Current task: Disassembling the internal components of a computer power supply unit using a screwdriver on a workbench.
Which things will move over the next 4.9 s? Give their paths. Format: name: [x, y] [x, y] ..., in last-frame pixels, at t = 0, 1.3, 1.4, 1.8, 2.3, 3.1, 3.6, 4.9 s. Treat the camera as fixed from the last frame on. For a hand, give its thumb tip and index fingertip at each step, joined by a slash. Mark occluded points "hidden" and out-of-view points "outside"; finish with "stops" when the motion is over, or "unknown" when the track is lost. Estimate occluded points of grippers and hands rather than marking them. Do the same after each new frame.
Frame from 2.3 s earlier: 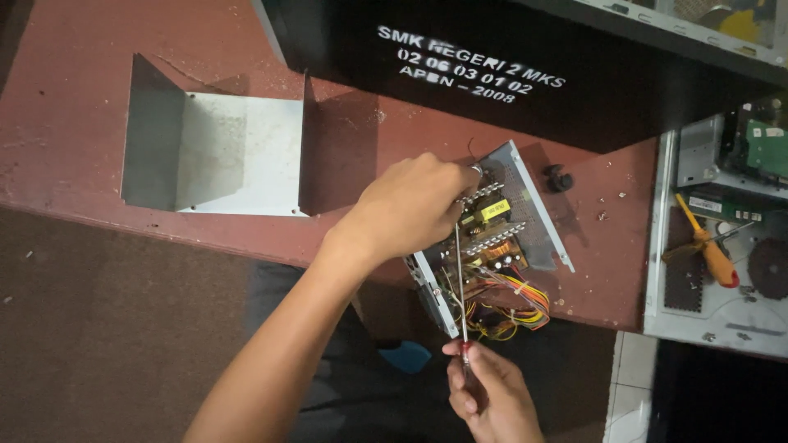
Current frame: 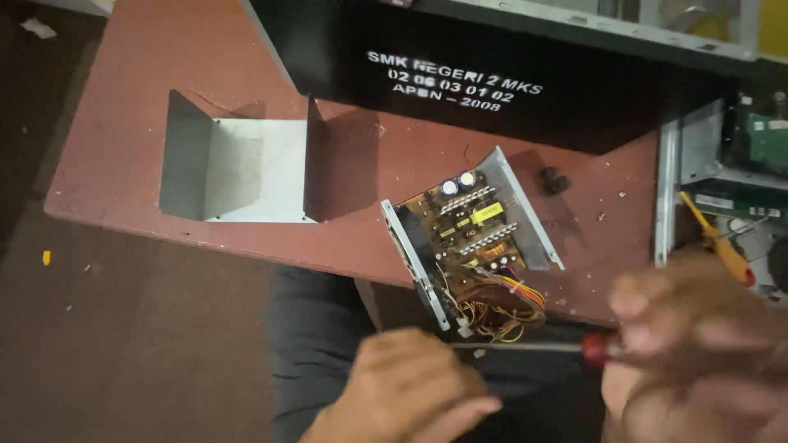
open power supply unit with colored wires: [470, 240] [456, 268] [457, 272] [462, 279] [461, 299] [461, 184] [457, 310] [459, 292]
long red-handled screwdriver: [573, 348] [452, 293] [438, 304] [449, 309] hidden hidden hidden hidden
left hand: [494, 389]/[479, 377] [439, 292]/[437, 282] [436, 293]/[436, 281] [434, 298]/[422, 297] [433, 298]/[440, 292] [437, 285]/[438, 281] [429, 301]/[444, 291] [433, 295]/[421, 286]
right hand: [706, 328]/[685, 321] [538, 214]/[491, 221] [494, 217]/[466, 231] [456, 264]/[442, 274] [437, 269]/[513, 327] [489, 308]/[422, 278] [430, 313]/[417, 311] [430, 315]/[406, 288]

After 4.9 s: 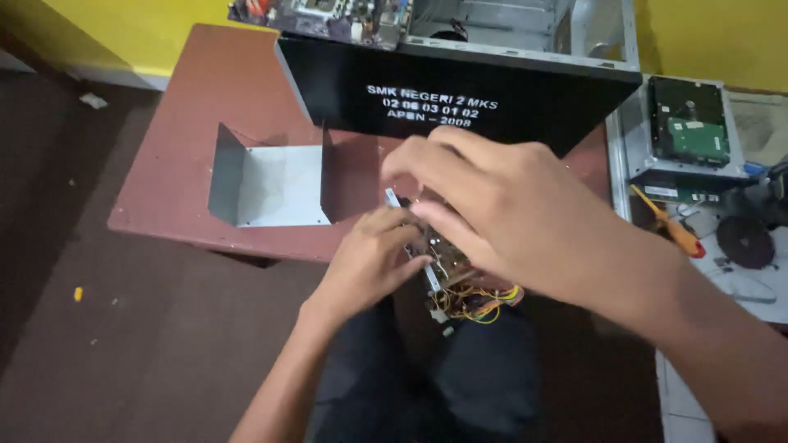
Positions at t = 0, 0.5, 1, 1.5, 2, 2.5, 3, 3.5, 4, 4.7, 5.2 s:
open power supply unit with colored wires: [451, 261] [458, 247] [468, 260] [468, 260] [473, 237] [430, 239] [441, 212] [443, 205] [426, 214] stops
long red-handled screwdriver: hidden [462, 210] outside [763, 354] [713, 315] [581, 360] [532, 364] [505, 357] [504, 352] [510, 362] [503, 365]
left hand: [429, 258]/[418, 250] [426, 259]/[419, 247] [546, 222]/[552, 219] [587, 188]/[596, 186] [432, 303]/[471, 233] [439, 314]/[433, 248] [489, 283]/[482, 221] [478, 284]/[495, 257] [477, 267]/[489, 246] [481, 268]/[492, 246] [485, 268]/[488, 250]
right hand: [415, 207]/[398, 183] [470, 203]/[457, 170] outside outside [672, 330]/[660, 343] [574, 406]/[568, 375] [527, 405]/[527, 383] [512, 403]/[499, 389] [511, 390]/[497, 389] [528, 402]/[499, 395] unknown

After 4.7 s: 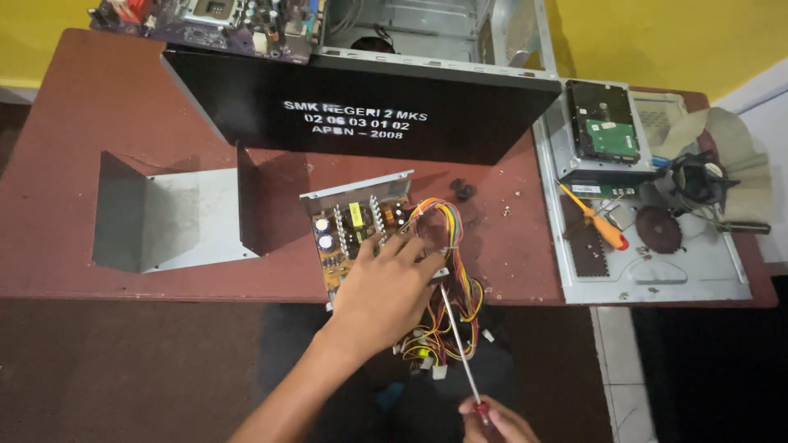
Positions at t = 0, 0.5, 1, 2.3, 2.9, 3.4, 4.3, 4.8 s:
open power supply unit with colored wires: [364, 231] [362, 234] [362, 232] [359, 242] stops
long red-handled screwdriver: [468, 372] [462, 375] [456, 378] [496, 366] [490, 368] [492, 362] [491, 367] [480, 372]
left hand: [428, 287]/[437, 262] [432, 287]/[434, 268] [431, 285]/[435, 266] [424, 277]/[430, 268] stops

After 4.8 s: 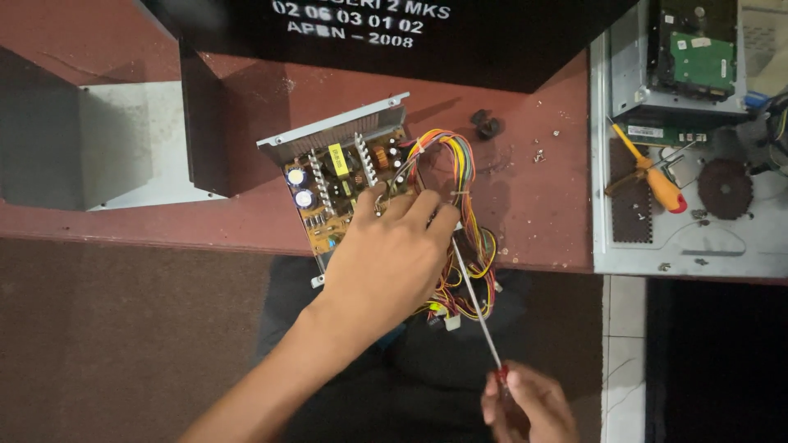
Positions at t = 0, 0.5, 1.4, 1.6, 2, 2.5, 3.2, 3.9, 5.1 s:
open power supply unit with colored wires: [350, 185] [349, 186] [350, 187] [351, 187] [352, 184] [344, 192] [345, 188] [348, 200] [352, 201]
long red-handled screwdriver: [488, 336] [503, 334] [506, 333] [501, 338] [508, 338] [526, 238] [536, 227] [653, 180] [448, 355]
left hand: [432, 239]/[437, 228] [433, 244]/[439, 226] [436, 242]/[442, 225] [435, 238]/[439, 230] [443, 240]/[446, 219] [435, 242]/[433, 236] [438, 242]/[434, 238] [374, 279]/[373, 258] [398, 272]/[398, 258]
right hand: [508, 370]/[493, 393] [520, 368]/[501, 368] [516, 367]/[512, 355] [504, 369]/[511, 360] [505, 373]/[520, 361] [455, 259]/[447, 263] [457, 253]/[456, 254] [575, 200]/[577, 198] [451, 386]/[438, 396]

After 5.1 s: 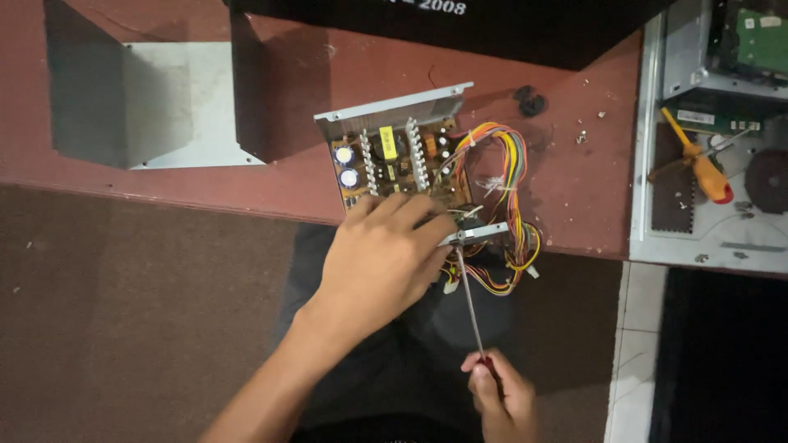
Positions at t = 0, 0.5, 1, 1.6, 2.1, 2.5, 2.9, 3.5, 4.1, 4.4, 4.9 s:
right hand: [480, 366]/[464, 375] [481, 368]/[461, 375] [480, 389]/[465, 411] [477, 391]/[471, 380] [483, 395]/[456, 377] [465, 386]/[478, 380] [468, 389]/[481, 388] [496, 380]/[479, 378] [496, 368]/[473, 371] [483, 375]/[464, 370] [484, 380]/[459, 374]

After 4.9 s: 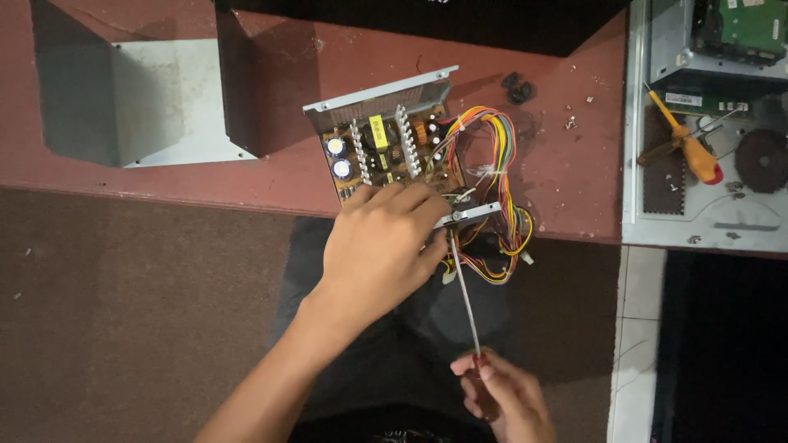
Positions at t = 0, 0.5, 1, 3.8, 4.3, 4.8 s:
open power supply unit with colored wires: [393, 160] [392, 159] [391, 158] [381, 151] [384, 147] [391, 159]
long red-handled screwdriver: [473, 330] [471, 328] [474, 326] hidden hidden [461, 316]
left hand: [436, 226]/[435, 221] [437, 228]/[433, 223] [435, 225]/[436, 212] [575, 128]/[571, 128] [493, 252]/[511, 201] [459, 240]/[464, 204]

